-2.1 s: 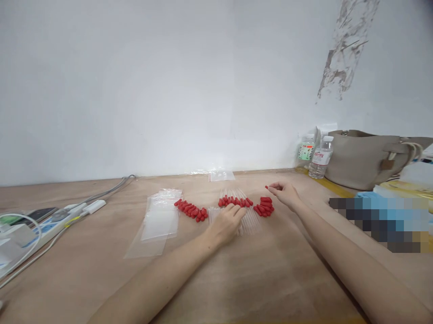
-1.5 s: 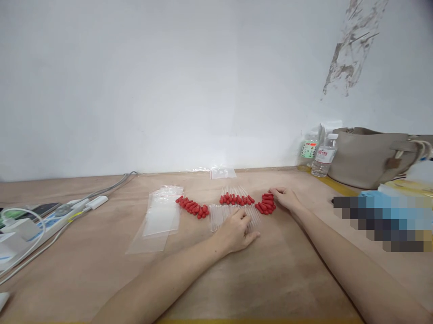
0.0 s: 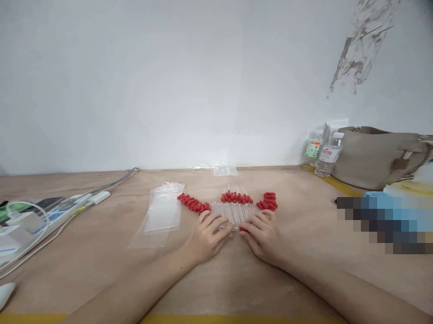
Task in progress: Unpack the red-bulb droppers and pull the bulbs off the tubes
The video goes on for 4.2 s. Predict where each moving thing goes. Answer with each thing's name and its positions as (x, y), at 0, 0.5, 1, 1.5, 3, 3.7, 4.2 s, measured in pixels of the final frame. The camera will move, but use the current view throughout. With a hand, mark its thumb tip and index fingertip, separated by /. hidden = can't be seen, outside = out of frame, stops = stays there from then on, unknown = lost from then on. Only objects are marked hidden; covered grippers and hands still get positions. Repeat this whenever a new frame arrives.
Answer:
red rubber bulb: (242, 229) (239, 240) (245, 239) (280, 184) (272, 195) hidden hidden
clear dropper tube: (234, 229) (232, 239) (235, 238) (223, 203) (253, 213) hidden hidden
red rubber bulb: hidden hidden hidden (251, 200) (251, 200) (251, 200) (249, 186)
left hand: (228, 234)/(236, 225) (227, 240)/(225, 243) (229, 238)/(227, 241) (222, 214)/(230, 213) (264, 237)/(264, 220) (229, 238)/(235, 232) (224, 232)/(230, 223)
right hand: (245, 231)/(241, 230) (239, 240)/(240, 240) (250, 241)/(241, 239) (277, 187)/(274, 184) (268, 198)/(269, 201) (251, 193)/(255, 197) (249, 186)/(251, 193)

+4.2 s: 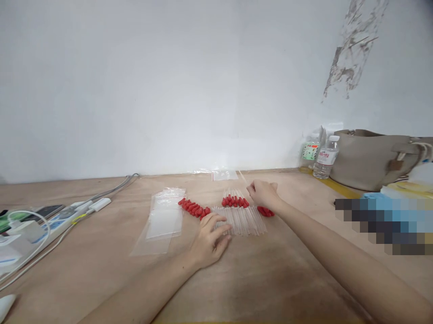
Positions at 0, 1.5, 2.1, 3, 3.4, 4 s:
red rubber bulb: (249, 189) (244, 240) (246, 241) (284, 194) (281, 194) (271, 197)
clear dropper tube: (243, 178) (237, 240) (238, 243) (244, 211) (251, 213) hidden
left hand: (226, 236)/(232, 227) (232, 242)/(231, 251) (234, 241)/(234, 256) (243, 219)/(247, 220) (257, 223)/(254, 224) (220, 234)/(220, 238)
right hand: (250, 189)/(252, 196) (249, 240)/(239, 240) (252, 239)/(244, 239) (281, 194)/(282, 190) (278, 196)/(276, 192) (277, 188)/(278, 190)

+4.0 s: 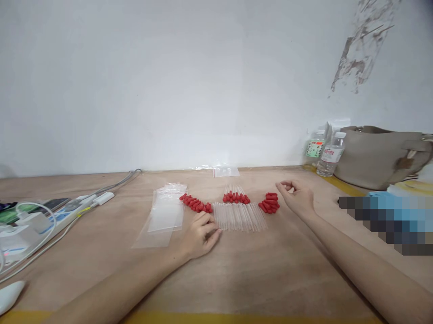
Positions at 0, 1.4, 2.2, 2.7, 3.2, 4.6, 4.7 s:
red rubber bulb: hidden (241, 226) (239, 239) (241, 243) (259, 210) (280, 190) (277, 190)
clear dropper tube: hidden (230, 227) (231, 239) (230, 243) (194, 197) (216, 217) (215, 216)
left hand: (220, 230)/(220, 233) (217, 229)/(228, 222) (226, 239)/(222, 241) (219, 241)/(217, 243) (186, 205)/(193, 200) (219, 222)/(221, 217) (218, 221)/(221, 216)
right hand: (279, 185)/(279, 187) (241, 227)/(239, 227) (239, 239)/(240, 239) (246, 240)/(244, 237) (259, 213)/(252, 206) (282, 188)/(281, 189) (280, 188)/(279, 189)

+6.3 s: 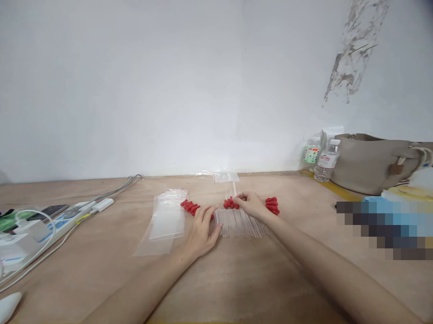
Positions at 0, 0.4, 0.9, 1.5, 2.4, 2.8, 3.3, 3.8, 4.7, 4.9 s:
red rubber bulb: (236, 200) (220, 222) (224, 237) (224, 242) (182, 197) (182, 202) hidden hidden hidden hidden
clear dropper tube: (235, 187) (230, 221) (232, 237) (233, 243) (251, 218) (253, 221) hidden hidden hidden hidden
red rubber bulb: hidden hidden hidden hidden (226, 205) (226, 205) (223, 200) (224, 231) (226, 243) (217, 237)
clear dropper tube: hidden hidden hidden hidden hidden hidden (228, 193) (236, 231) (233, 244) (242, 232)
left hand: (220, 224)/(219, 208) (220, 226)/(224, 219) (227, 240)/(226, 237) (226, 245)/(223, 249) (186, 198)/(184, 194) (211, 196)/(208, 195) (225, 197)/(220, 203) (221, 233)/(221, 230) (228, 243)/(224, 244) (217, 237)/(216, 238)
right hand: (235, 198)/(234, 203) (235, 219)/(232, 219) (239, 239)/(237, 243) (248, 243)/(240, 242) (250, 219)/(250, 222) (253, 216)/(253, 219) (257, 214)/(255, 214) (244, 230)/(240, 224) (243, 243)/(240, 243) (253, 232)/(247, 229)

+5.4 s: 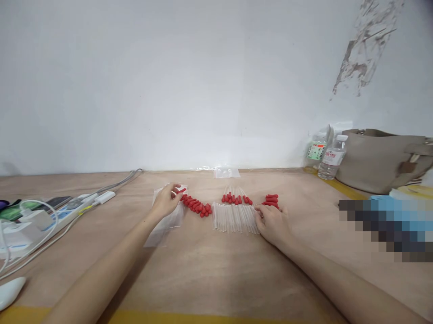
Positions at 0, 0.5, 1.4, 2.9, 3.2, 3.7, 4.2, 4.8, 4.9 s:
red rubber bulb: (224, 200) (224, 200) (228, 198) (222, 241) (220, 241) (181, 191) (186, 195) hidden hidden
clear dropper tube: hidden hidden (230, 188) (229, 241) (229, 242) (260, 212) (258, 219) hidden hidden
left hand: (182, 193)/(182, 187) (186, 189)/(184, 189) (231, 189)/(227, 196) (223, 241)/(222, 245) (221, 242)/(219, 246) (181, 193)/(185, 189) (191, 195)/(190, 191) (223, 195)/(219, 192) (230, 198)/(223, 196)
right hand: (260, 212)/(257, 210) (250, 216)/(252, 213) (257, 213)/(259, 220) (237, 242)/(236, 242) (243, 242)/(236, 240) (264, 210)/(262, 210) (257, 214)/(256, 213) (261, 207)/(262, 208) (262, 206)/(263, 206)

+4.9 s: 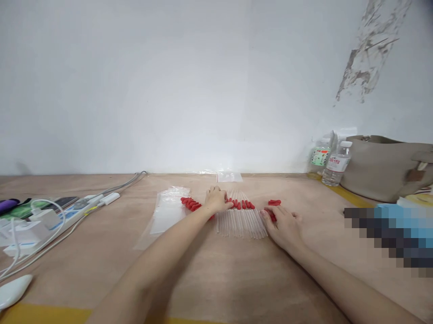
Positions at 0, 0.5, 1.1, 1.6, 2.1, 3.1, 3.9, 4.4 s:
red rubber bulb: (227, 202) (228, 195) (220, 231) (224, 234) (225, 243) (195, 198) (198, 200) hidden
clear dropper tube: hidden (234, 187) (233, 232) (231, 234) (233, 243) (263, 218) (258, 224) hidden
left hand: (232, 203)/(226, 200) (228, 194)/(225, 200) (216, 232)/(215, 233) (227, 239)/(227, 231) (228, 245)/(221, 246) (199, 200)/(198, 197) (203, 195)/(203, 203) (230, 200)/(224, 202)
right hand: (265, 212)/(266, 211) (266, 212)/(266, 208) (240, 241)/(237, 225) (237, 234)/(234, 236) (239, 241)/(236, 242) (267, 214)/(264, 214) (253, 220)/(258, 218) (267, 211)/(263, 214)

